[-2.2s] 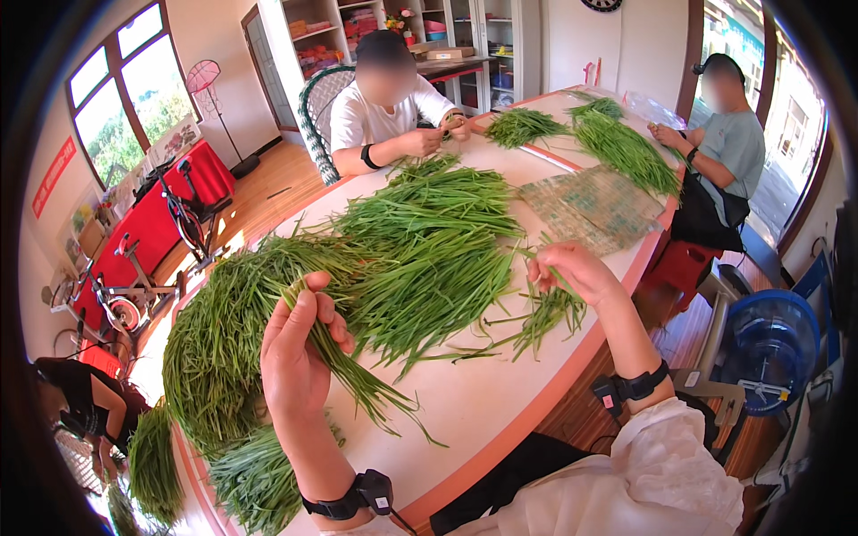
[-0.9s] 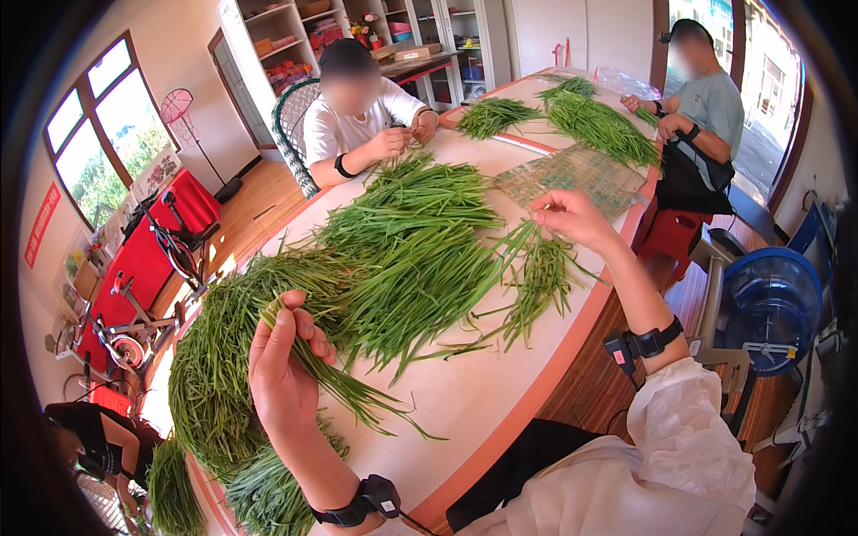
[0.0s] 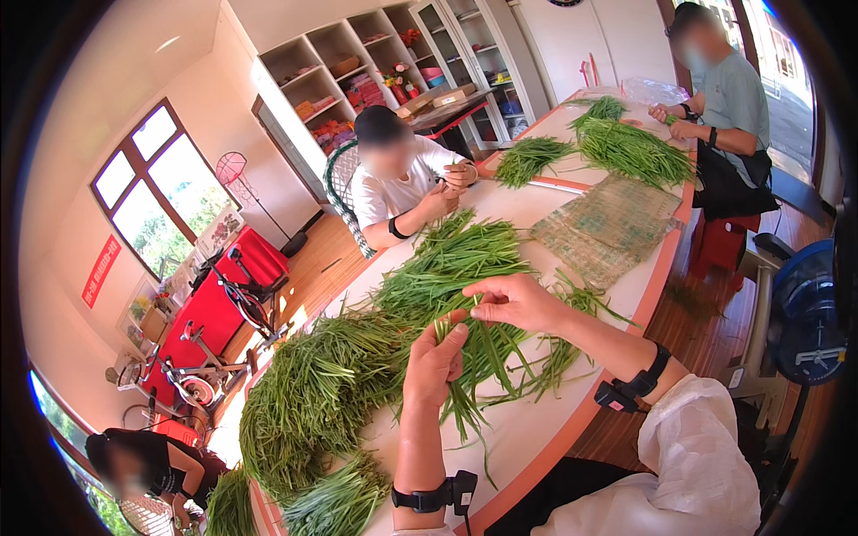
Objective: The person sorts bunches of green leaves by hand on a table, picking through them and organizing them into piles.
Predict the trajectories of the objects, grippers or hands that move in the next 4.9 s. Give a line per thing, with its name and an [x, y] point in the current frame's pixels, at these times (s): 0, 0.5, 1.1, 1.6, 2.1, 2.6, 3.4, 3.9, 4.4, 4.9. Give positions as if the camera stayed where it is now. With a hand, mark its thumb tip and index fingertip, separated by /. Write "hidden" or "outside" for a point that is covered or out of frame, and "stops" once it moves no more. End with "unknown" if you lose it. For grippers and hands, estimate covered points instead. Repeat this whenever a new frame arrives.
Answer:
thick bunch of green leaves: [456, 375] [471, 369] [478, 378] [481, 380] [463, 383] [457, 382] [373, 412] [370, 417] [371, 417] [400, 407]
left hand: [462, 326]/[465, 316] [485, 329]/[481, 337] [492, 340]/[488, 345] [492, 336]/[486, 342] [460, 327]/[463, 320] [453, 338]/[457, 335] [317, 363]/[330, 352] [318, 367]/[333, 350] [320, 363]/[338, 343] [371, 351]/[388, 342]
right hand: [476, 310]/[467, 295] [494, 314]/[488, 318] [494, 311]/[491, 317] [531, 307]/[548, 306] [484, 321]/[486, 317] [454, 333]/[442, 319] [514, 335]/[509, 333] [498, 349]/[484, 343] [523, 334]/[536, 329] [496, 341]/[495, 337]

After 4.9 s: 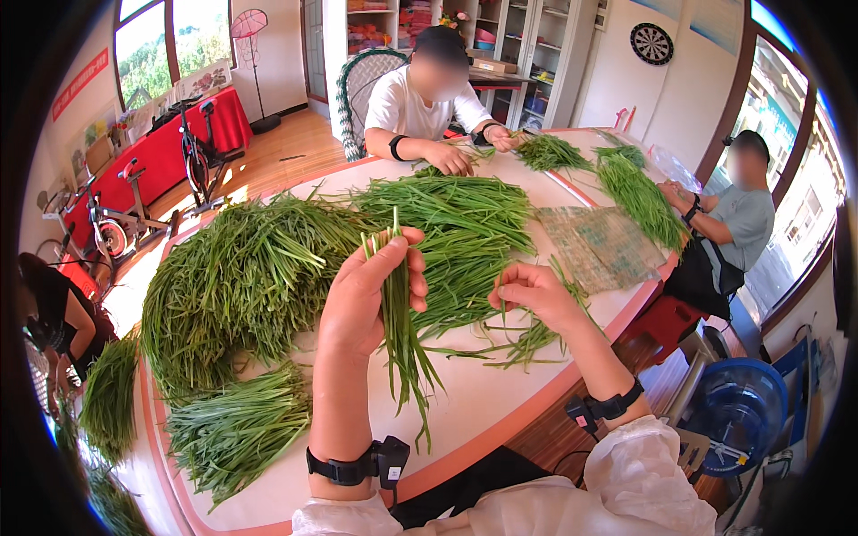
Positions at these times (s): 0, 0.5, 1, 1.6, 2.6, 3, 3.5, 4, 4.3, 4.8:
thick bunch of green leaves: [398, 319] [423, 328] [440, 337] [430, 339] [422, 353] [428, 349] [421, 338] [418, 344] [415, 342] [437, 332]
left hand: [397, 238]/[416, 236] [450, 256]/[463, 255] [458, 266]/[477, 273] [440, 257]/[454, 265] [472, 292]/[475, 297] [470, 290]/[473, 291] [453, 273]/[463, 267] [448, 269]/[456, 266] [443, 267]/[451, 261] [457, 267]/[468, 267]
right hand: [500, 289]/[497, 286] [465, 294]/[460, 296] [465, 246]/[453, 246] [462, 263]/[451, 236] [494, 293]/[492, 285] [495, 288]/[484, 275] [521, 298]/[519, 293] [528, 289]/[524, 285] [528, 268]/[521, 260] [491, 278]/[476, 270]

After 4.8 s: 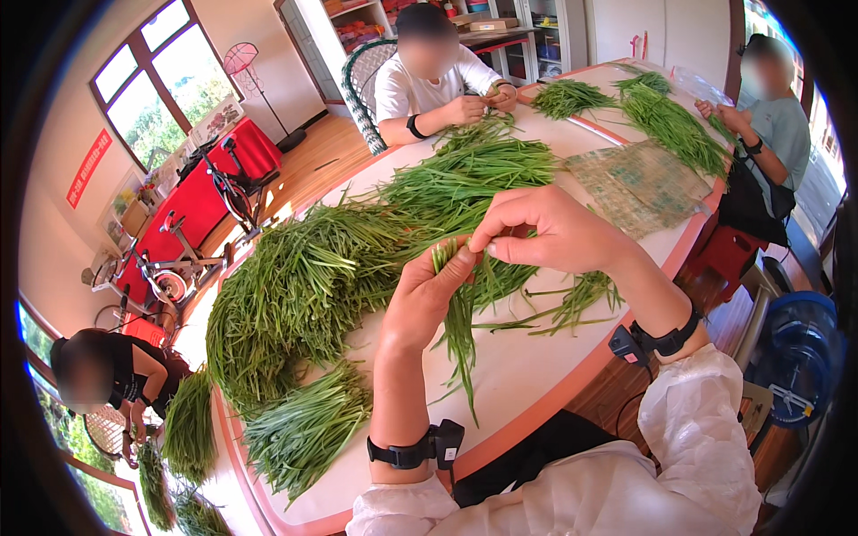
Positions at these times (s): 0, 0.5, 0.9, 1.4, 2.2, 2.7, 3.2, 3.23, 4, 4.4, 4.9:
thick bunch of green leaves: [459, 315] [449, 315] [446, 311] [431, 315] [356, 330] [360, 330] [344, 330] [342, 338] [307, 414] hidden hidden
left hand: [465, 248]/[480, 244] [452, 242]/[465, 241] [448, 240]/[464, 243] [412, 242]/[432, 247] [268, 259]/[274, 250] [269, 257]/[275, 248] [246, 271]/[260, 255] [238, 280]/[252, 260] [311, 363]/[307, 353] [349, 379]/[335, 356] [494, 393]/[490, 373]
right hand: [497, 253]/[482, 247] [480, 239]/[464, 219] [468, 256]/[457, 238] [445, 250]/[430, 236] [481, 332]/[472, 327] [471, 362]/[466, 356] [494, 354]/[492, 353] [501, 351]/[498, 352] [534, 349]/[531, 352] [534, 354]/[533, 354] [556, 505]/[549, 494]

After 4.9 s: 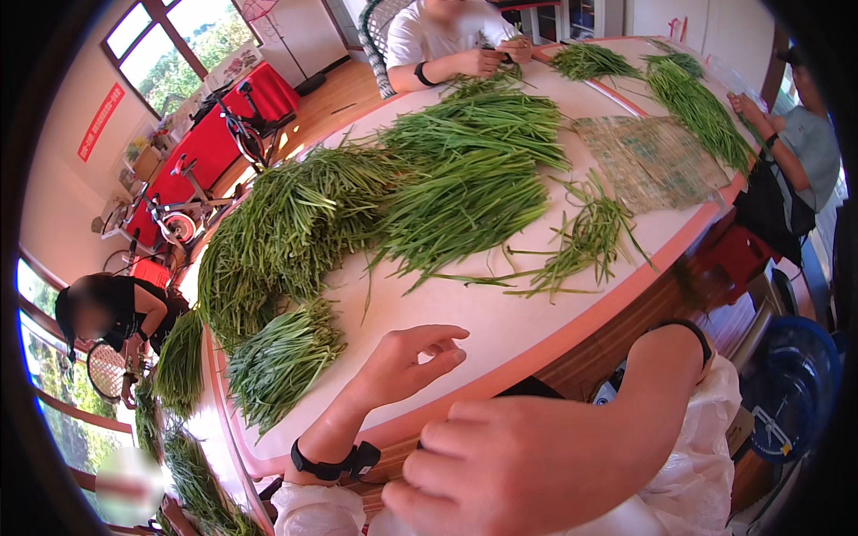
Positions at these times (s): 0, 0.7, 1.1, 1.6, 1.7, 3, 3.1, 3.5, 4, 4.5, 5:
thin bunch of green leaves: hidden hidden hidden hidden hidden [497, 241] [476, 237] [424, 249] [405, 239] [407, 242] [432, 262]
left hand: [451, 351]/[452, 330] [476, 268]/[488, 272] [403, 212]/[415, 211] [400, 221]/[413, 220] [406, 223]/[418, 221] [473, 241]/[477, 260] [468, 241]/[468, 231] [416, 208]/[429, 205] [367, 197]/[382, 193] [381, 199]/[394, 204] [420, 209]/[435, 210]
right hand: [470, 486]/[463, 473] [504, 213]/[503, 208] [505, 206]/[505, 200] [578, 251]/[576, 248] [579, 229]/[582, 223] [523, 234]/[521, 233] [510, 237]/[512, 235] [456, 217]/[462, 227] [434, 274]/[431, 278] [504, 238]/[498, 243] [520, 277]/[514, 257]

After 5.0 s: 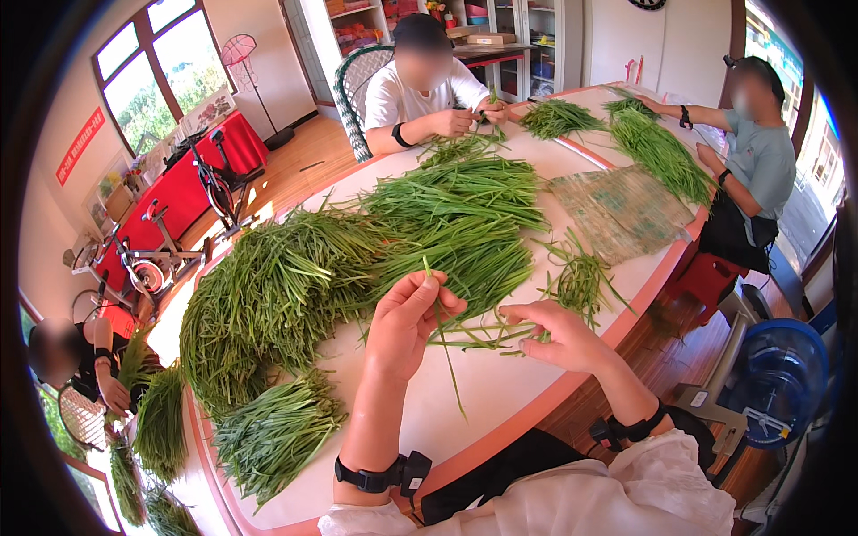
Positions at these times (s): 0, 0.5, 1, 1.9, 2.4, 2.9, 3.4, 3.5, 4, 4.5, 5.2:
thin bunch of green leaves: [441, 328] [444, 323] [449, 321] [446, 315] [410, 317] [394, 322] [389, 329] [389, 327] [383, 327] [468, 341] [435, 328]
left hand: [427, 278]/[441, 278] [432, 280]/[444, 279] [444, 287]/[454, 284] [434, 283]/[447, 282] [391, 274]/[405, 270] [385, 274]/[396, 261] [384, 270]/[403, 265] [386, 270]/[406, 266] [383, 274]/[404, 268] [473, 297]/[493, 297] [436, 289]/[457, 289]
right hand: [519, 335]/[512, 317] [465, 339]/[469, 329] [454, 335]/[457, 325] [544, 298]/[538, 293] [558, 265]/[572, 269] [519, 239]/[520, 243] [519, 221]/[518, 219] [519, 217]/[515, 218] [580, 260]/[575, 251] [501, 278]/[490, 266] [518, 275]/[513, 267]

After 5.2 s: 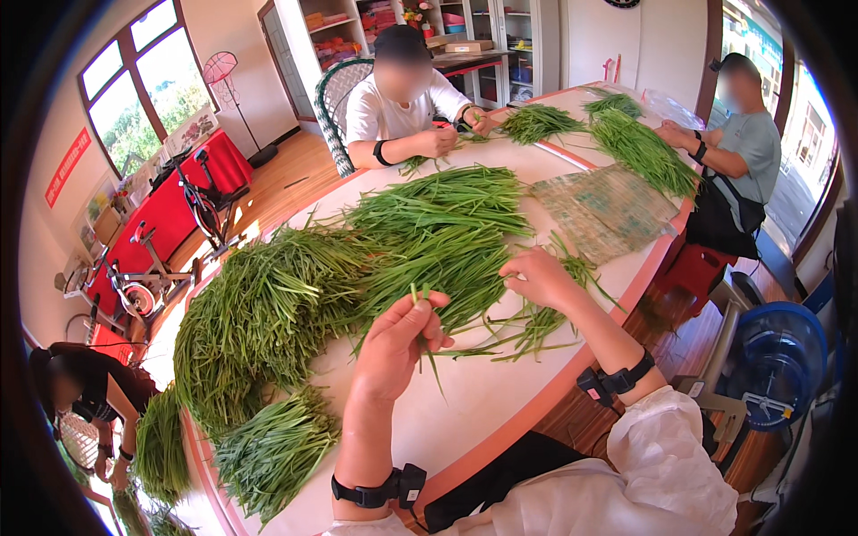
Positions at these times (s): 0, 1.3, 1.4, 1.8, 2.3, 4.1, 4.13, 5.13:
thin bunch of green leaves: [425, 340] [417, 349] [423, 348] [417, 336] [367, 342] [396, 343] [395, 342] [402, 355]
left hand: [423, 302]/[444, 301] [427, 302]/[447, 305] [432, 305]/[451, 306] [412, 295]/[428, 279] [333, 284]/[352, 275] [388, 291]/[405, 282] [389, 291]/[405, 282] [406, 302]/[420, 310]
right hand: [505, 283]/[500, 275] [457, 276]/[443, 258] [450, 282]/[438, 275] [426, 303]/[424, 297] [473, 294]/[470, 286] [447, 272]/[442, 263] [439, 277]/[433, 268] [426, 304]/[415, 289]

